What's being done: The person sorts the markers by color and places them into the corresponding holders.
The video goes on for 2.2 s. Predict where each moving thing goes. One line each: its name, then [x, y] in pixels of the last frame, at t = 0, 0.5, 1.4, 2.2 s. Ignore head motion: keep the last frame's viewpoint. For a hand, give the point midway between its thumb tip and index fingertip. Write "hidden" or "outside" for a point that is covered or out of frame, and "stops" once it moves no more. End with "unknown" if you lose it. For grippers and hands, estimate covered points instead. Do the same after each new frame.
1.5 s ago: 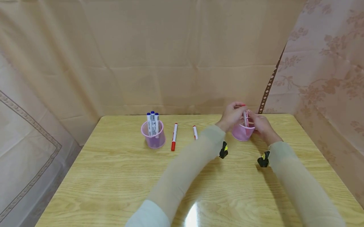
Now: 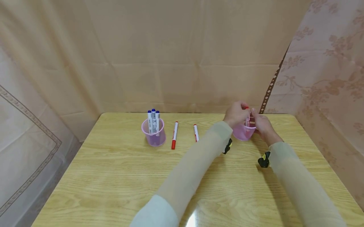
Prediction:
left hand: [250, 109] [248, 107] [245, 107] [233, 106]

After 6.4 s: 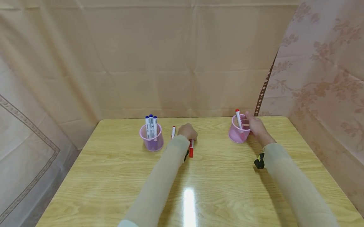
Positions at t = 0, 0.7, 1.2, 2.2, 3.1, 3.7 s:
white marker with red cap: [192, 145] [191, 146] [190, 145] [219, 144] [236, 125] [237, 118]
left hand: [194, 138] [193, 138] [193, 139] [227, 139] [238, 115] [236, 106]

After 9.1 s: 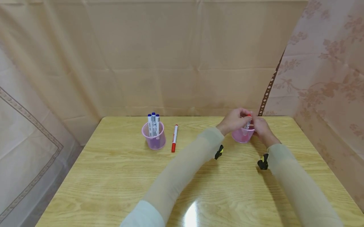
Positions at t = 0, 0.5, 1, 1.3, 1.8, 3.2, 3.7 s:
white marker with red cap: [247, 125] [246, 124] [244, 123] [243, 122] stops
left hand: [251, 116] [248, 115] [244, 113] [243, 112] [241, 112] [232, 109] [215, 110]

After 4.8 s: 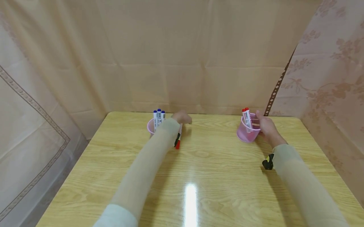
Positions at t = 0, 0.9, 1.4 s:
left hand: [189, 119] [185, 132] [186, 132]

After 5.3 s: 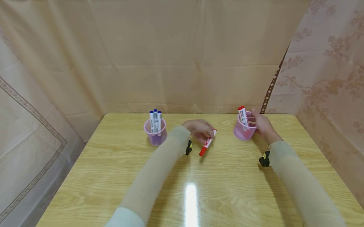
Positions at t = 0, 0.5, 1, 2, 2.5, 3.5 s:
white marker with red cap: [208, 143] [217, 142] [220, 141] [232, 134] [235, 132] [239, 125]
left hand: [215, 136] [224, 135] [229, 135] [239, 121] [238, 119] [241, 113]

